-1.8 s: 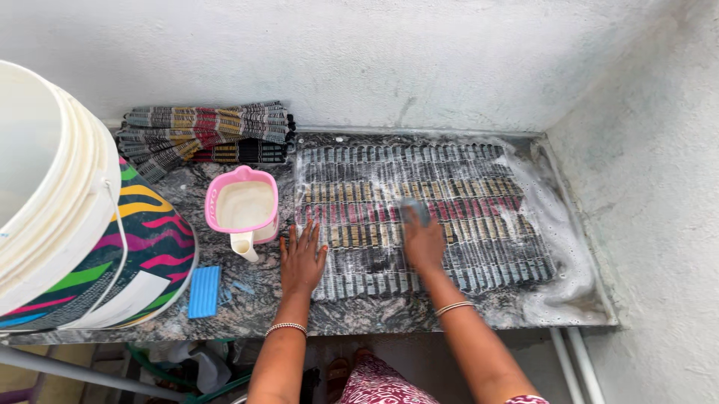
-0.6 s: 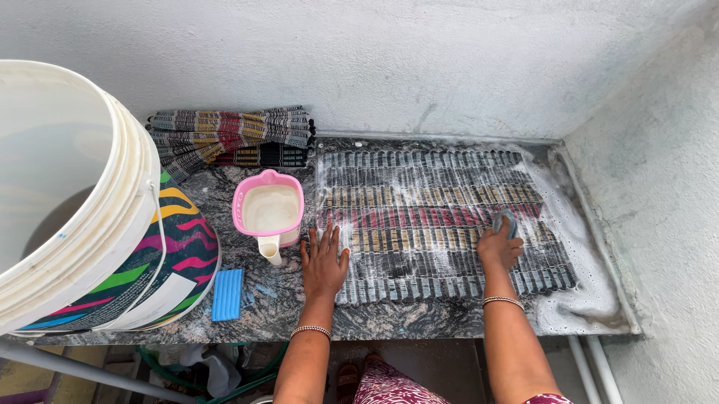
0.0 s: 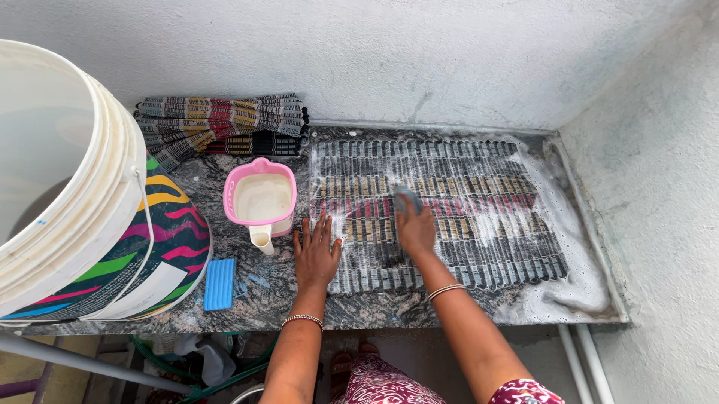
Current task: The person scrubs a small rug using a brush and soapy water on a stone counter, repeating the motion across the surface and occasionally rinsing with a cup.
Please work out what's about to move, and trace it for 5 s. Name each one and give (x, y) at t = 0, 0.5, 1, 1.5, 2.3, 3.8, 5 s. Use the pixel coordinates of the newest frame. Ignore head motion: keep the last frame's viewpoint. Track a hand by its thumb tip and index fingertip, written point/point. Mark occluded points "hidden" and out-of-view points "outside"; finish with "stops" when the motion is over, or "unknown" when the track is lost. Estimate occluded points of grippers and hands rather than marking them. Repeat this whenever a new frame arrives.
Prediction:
grey-blue scrub brush: (408, 204) (381, 229) (503, 252) (353, 226) (377, 179) (425, 160) (427, 187)
pink and white plastic mug: (261, 199) (261, 199) (261, 199) (261, 199) (261, 199) (261, 199) (309, 220)
left hand: (337, 240)/(328, 217) (338, 239)/(328, 217) (337, 237)/(326, 215) (337, 241)/(327, 219) (334, 191)/(328, 175) (332, 193)/(323, 173) (295, 223)/(294, 231)
right hand: (400, 214)/(406, 197) (370, 250)/(378, 227) (490, 261)/(505, 244) (347, 246)/(346, 222) (368, 204)/(375, 184) (417, 177)/(427, 159) (366, 209)/(358, 206)

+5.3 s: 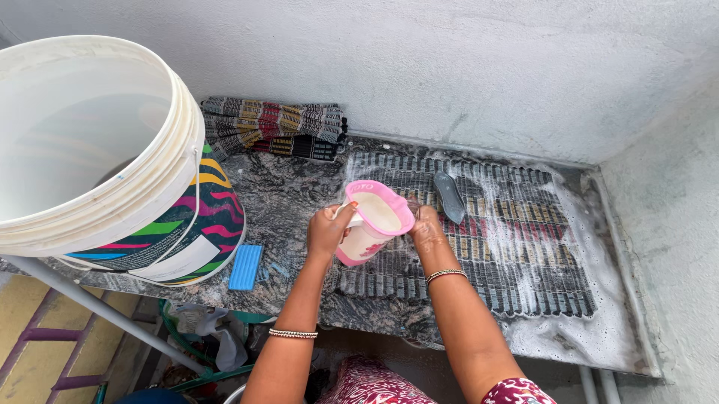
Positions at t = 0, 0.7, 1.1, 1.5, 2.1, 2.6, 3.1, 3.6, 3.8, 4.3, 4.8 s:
grey-blue scrub brush: (449, 196) (449, 196) (435, 183) (369, 202) (502, 210) (412, 218) (437, 222) (526, 272) (553, 279) (429, 253) (480, 242)
pink and white plastic mug: (373, 220) (365, 200) (292, 187) stops
left hand: (354, 204)/(353, 217) (349, 179)/(340, 183) (265, 205)/(278, 204) (353, 239)/(350, 222) (361, 229)/(355, 207) stops
right hand: (415, 193)/(411, 187) (406, 200)/(400, 197) (427, 197)/(439, 177) (365, 223)/(373, 201) (483, 219)/(498, 206) (401, 239)/(404, 218) (421, 240)/(433, 226) (506, 281)/(522, 264) (530, 276)/(550, 268) (414, 274)/(414, 252) (459, 259)/(472, 241)

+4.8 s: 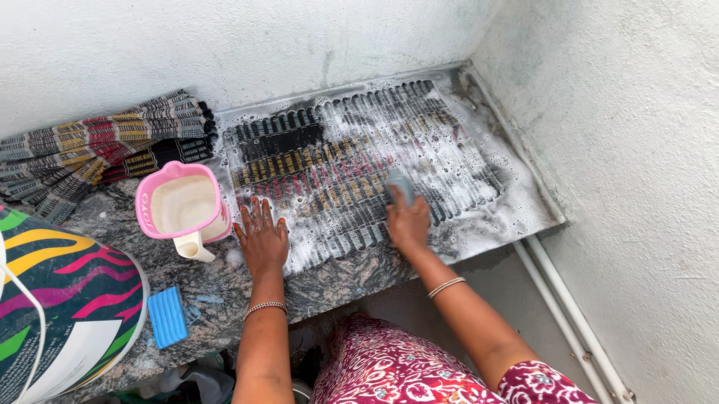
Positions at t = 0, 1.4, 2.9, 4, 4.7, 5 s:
grey-blue scrub brush: (400, 189) (381, 146) (395, 107) (360, 116) (439, 162) (420, 185)
left hand: (281, 220)/(264, 200) (266, 179)/(249, 160) (263, 177)/(248, 160) (265, 178)/(247, 162) (272, 177)/(250, 162) (369, 187)/(355, 168)
right hand: (390, 208)/(395, 186) (367, 158)/(379, 139) (385, 111)/(394, 94) (350, 125)/(373, 113) (427, 174)/(434, 155) (408, 203)/(413, 183)

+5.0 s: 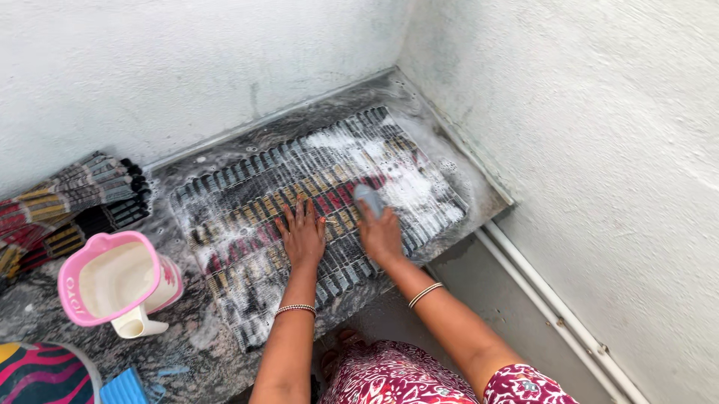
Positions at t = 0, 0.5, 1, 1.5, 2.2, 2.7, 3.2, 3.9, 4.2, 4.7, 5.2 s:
grey-blue scrub brush: (370, 203) (462, 218) (338, 222) (494, 203) (440, 186) (313, 216) (463, 168) (411, 153) (432, 164) (396, 157) (413, 137)
left hand: (318, 217)/(300, 200) (320, 227)/(306, 207) (317, 225)/(305, 205) (315, 225)/(305, 205) (307, 225)/(300, 204) (309, 228)/(298, 208) (309, 222)/(298, 202) (307, 220)/(297, 200) (309, 210)/(296, 199) (300, 183)/(284, 165) (298, 184)/(288, 167)
right hand: (361, 224)/(362, 203) (449, 226)/(458, 208) (332, 248)/(331, 222) (477, 208)/(493, 194) (430, 196)/(439, 182) (311, 237)/(305, 219) (451, 172)/(463, 159) (401, 161)/(409, 145) (424, 171)/(429, 155) (382, 170)/(393, 154) (405, 142)/(412, 127)

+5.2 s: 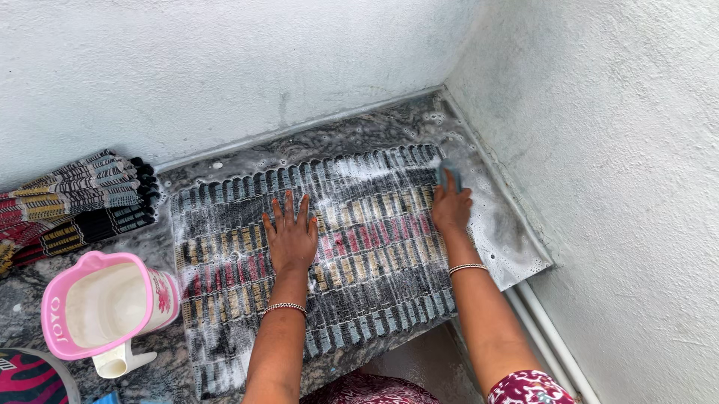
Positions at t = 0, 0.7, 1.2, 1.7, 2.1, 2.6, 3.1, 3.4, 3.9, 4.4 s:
grey-blue scrub brush: (448, 182) (373, 166) (384, 157) (428, 151) (354, 171) (438, 156) (339, 215) (460, 212) (459, 254) (450, 214)
left hand: (313, 219)/(305, 197) (310, 221)/(298, 200) (309, 221)/(298, 199) (309, 221)/(298, 200) (310, 219)/(299, 198) (308, 221)/(298, 198) (308, 220)/(297, 200) (310, 219)/(298, 197) (314, 234)/(313, 221) (291, 315)/(267, 291)
right hand: (438, 187)/(448, 170) (367, 179)/(371, 162) (371, 172)/(382, 154) (415, 158)/(425, 141) (346, 193)/(350, 172) (427, 157)/(441, 143) (337, 234)/(338, 212) (445, 223)/(458, 205) (445, 266)/(455, 244) (439, 226)/(447, 203)

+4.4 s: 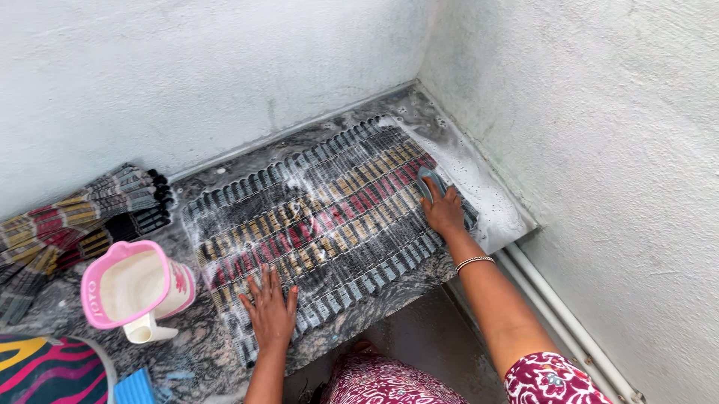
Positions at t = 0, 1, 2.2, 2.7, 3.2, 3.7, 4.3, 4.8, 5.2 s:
grey-blue scrub brush: (431, 186) (439, 203) (482, 211) stops
small striped woven rug: (326, 221) (326, 221) (326, 221) (311, 219) (311, 215) (307, 222) (316, 227) (335, 226) (322, 243)
left hand: (295, 289)/(273, 270) (279, 277)/(260, 256) (275, 277)/(254, 256) (290, 273)/(242, 272) (326, 264)/(291, 254) (324, 271)/(290, 265) (284, 258)/(291, 263) (188, 239)/(196, 245) (183, 247)/(196, 244)
right hand: (423, 199)/(428, 178) (427, 215)/(438, 195) (439, 214)/(452, 191) (374, 231)/(403, 201) (333, 255)/(350, 224) (338, 256)/(358, 228) (410, 209)/(399, 210) (489, 130)/(464, 131) (457, 143)/(439, 149)

